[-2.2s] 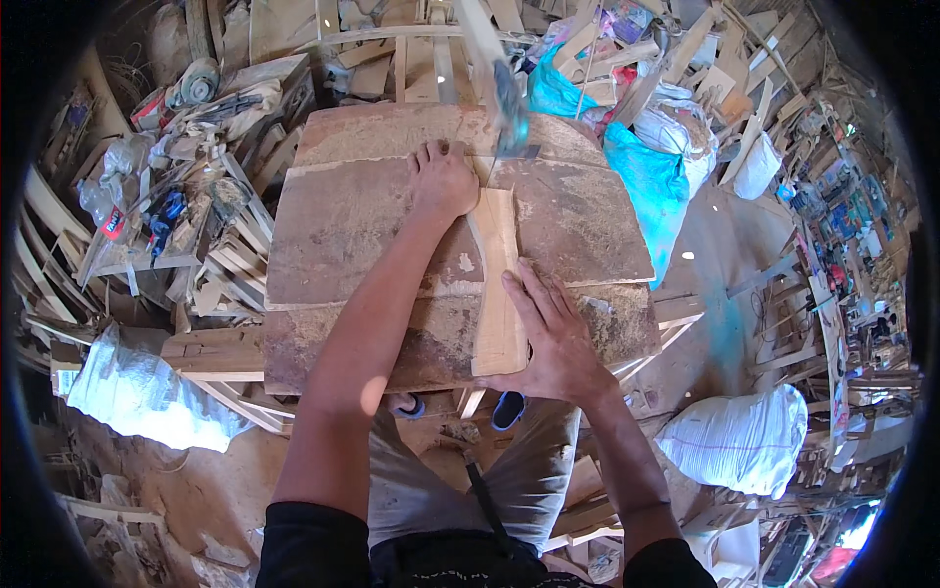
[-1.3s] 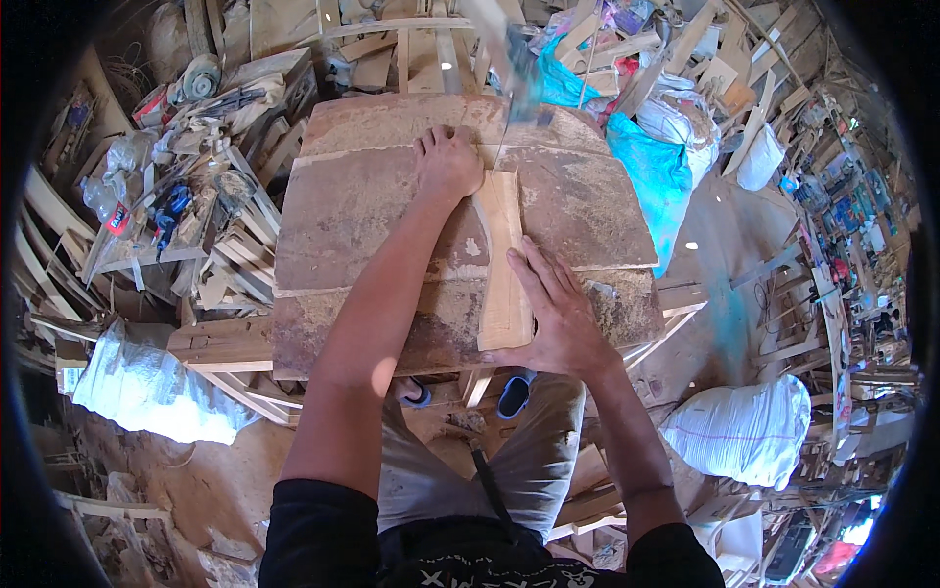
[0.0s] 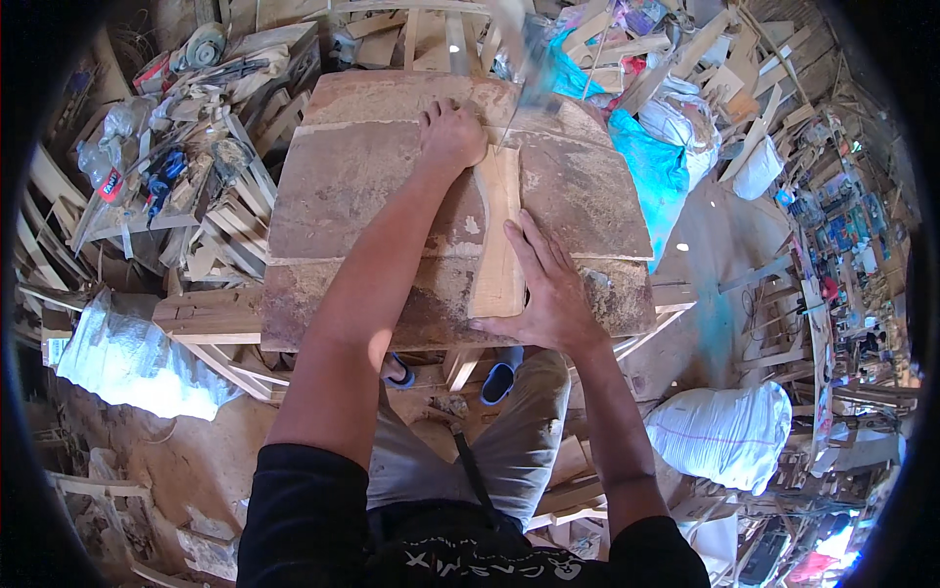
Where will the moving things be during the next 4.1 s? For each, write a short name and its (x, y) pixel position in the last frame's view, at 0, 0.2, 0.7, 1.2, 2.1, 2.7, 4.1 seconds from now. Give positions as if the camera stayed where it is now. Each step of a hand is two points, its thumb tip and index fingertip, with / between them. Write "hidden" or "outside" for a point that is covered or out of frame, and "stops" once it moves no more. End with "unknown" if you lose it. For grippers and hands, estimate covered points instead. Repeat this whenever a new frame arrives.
curved light wooden board: (498, 229) (500, 229) (497, 226) (495, 222) (493, 216) (491, 212) (485, 202)
left hand: (473, 125)/(466, 110) (474, 124)/(467, 110) (474, 124)/(467, 106) (472, 122)/(463, 104) (469, 120)/(460, 101) (468, 114)/(460, 101) (468, 108)/(465, 89)
right hand: (482, 323)/(515, 224) (481, 321)/(516, 224) (480, 318)/(513, 219) (479, 314)/(513, 216) (477, 308)/(513, 209) (473, 302)/(510, 206) (456, 286)/(503, 192)

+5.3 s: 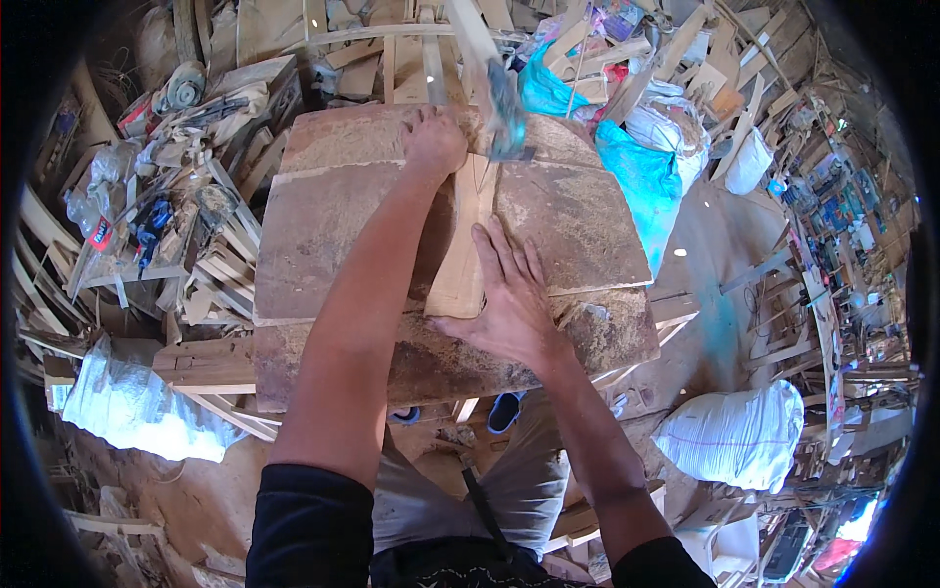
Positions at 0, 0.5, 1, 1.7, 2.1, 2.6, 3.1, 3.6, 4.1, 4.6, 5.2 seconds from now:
curved light wooden board: (467, 232) (463, 228) (459, 226) (457, 221) (458, 223) (457, 219) (464, 216) (460, 205) (457, 208) (461, 209) (466, 212)
left hand: (456, 129)/(442, 117) (454, 129)/(448, 113) (457, 124)/(452, 111) (480, 139)/(477, 139) (492, 141)/(479, 144) (494, 146)/(489, 142) (503, 144)/(499, 141) (493, 137)/(486, 135) (490, 133)/(478, 128) (489, 146)/(474, 133) (489, 155)/(470, 141)
right hand: (439, 323)/(487, 224) (431, 319)/(481, 221) (421, 313)/(480, 216) (405, 302)/(471, 217) (424, 304)/(462, 250) (416, 292)/(453, 244) (425, 288)/(458, 241) (425, 284)/(453, 235) (436, 294)/(459, 238) (458, 302)/(469, 246) (489, 237)/(498, 220)

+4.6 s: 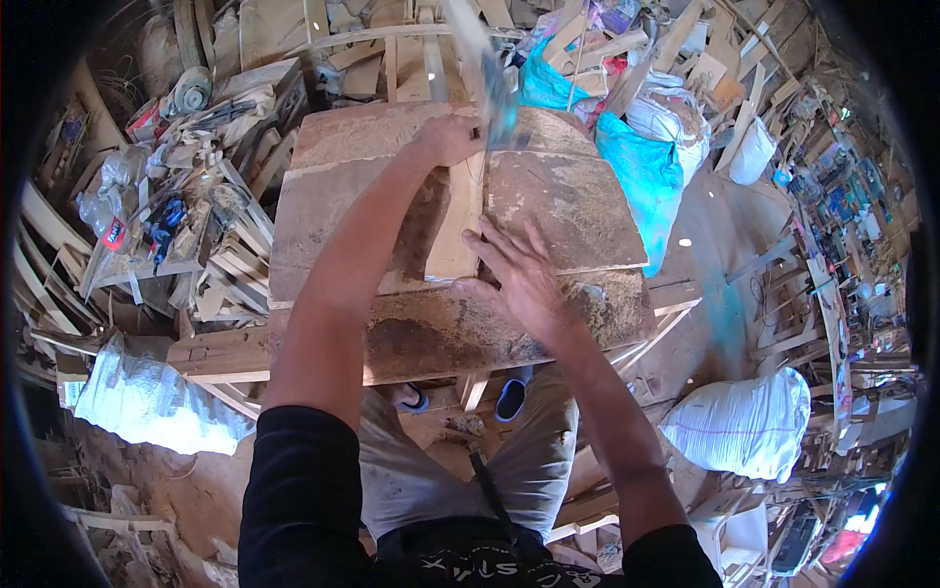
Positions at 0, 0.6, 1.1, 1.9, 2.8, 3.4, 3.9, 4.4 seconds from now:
left hand: (490, 141)/(476, 129) (490, 149)/(472, 137) (489, 142)/(467, 137) (477, 137)/(467, 130) (481, 133)/(458, 128) (474, 134)/(475, 133) (457, 146)/(453, 139) (445, 148)/(437, 144)
right hand: (462, 285)/(472, 233) (490, 224)/(499, 209) (499, 221)/(499, 211) (496, 216)/(495, 207) (497, 210)/(495, 202) (492, 207)/(490, 203) (499, 206)/(498, 197) (511, 197)/(506, 180)

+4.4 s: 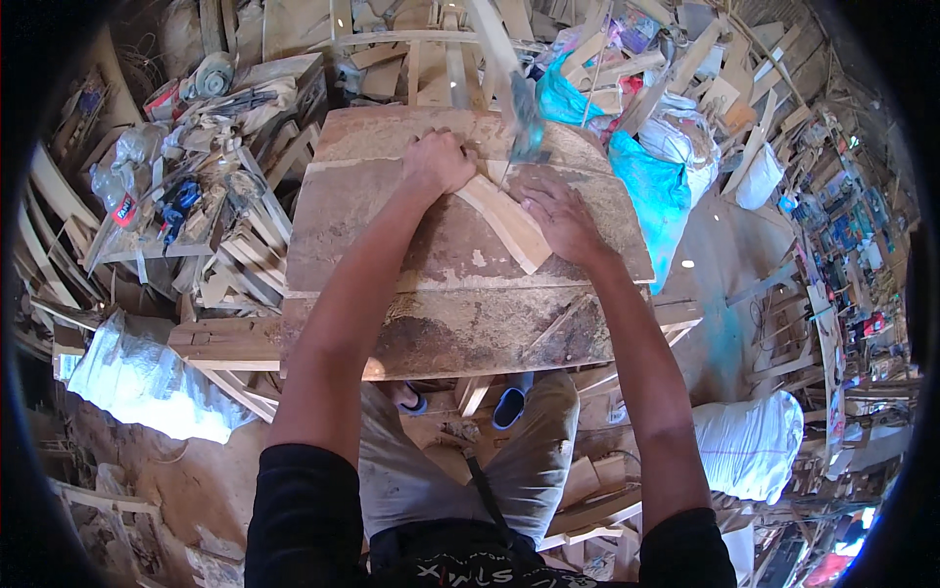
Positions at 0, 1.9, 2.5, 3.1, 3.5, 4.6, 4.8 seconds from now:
curved light wooden board: (489, 198) (486, 187) (487, 180) (491, 175) (486, 171) stops
left hand: (465, 153)/(457, 149) (478, 137)/(463, 134) (486, 136)/(474, 134) (491, 136)/(483, 133) (488, 132)/(483, 125) stops
right hand: (527, 206)/(523, 189) (515, 196)/(514, 186) (516, 194)/(515, 189) (518, 192)/(519, 185) (517, 189)/(517, 184) (513, 184)/(513, 180) (513, 182)/(512, 178)

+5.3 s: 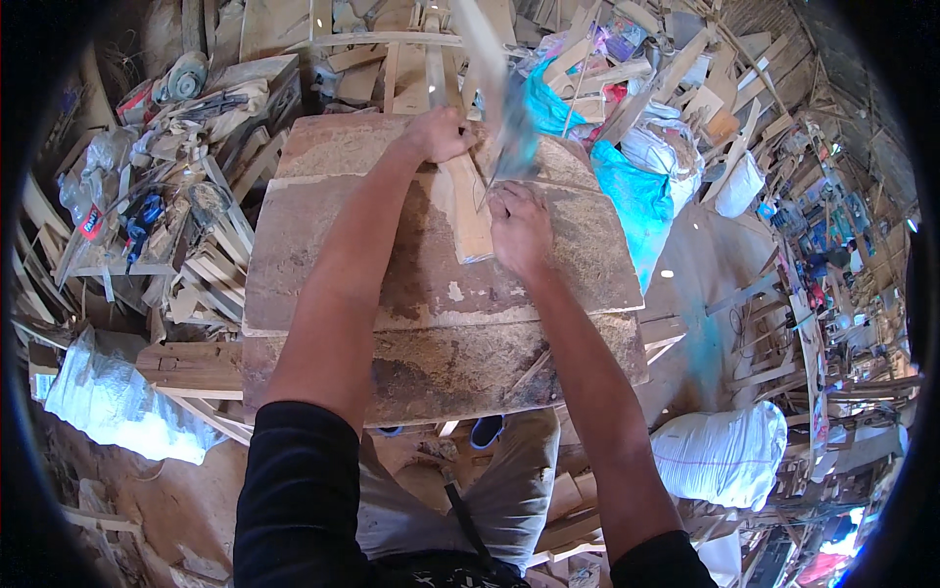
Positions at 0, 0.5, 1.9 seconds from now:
left hand: (465, 137)/(459, 134) (467, 134)/(462, 133) (486, 163)/(476, 143)

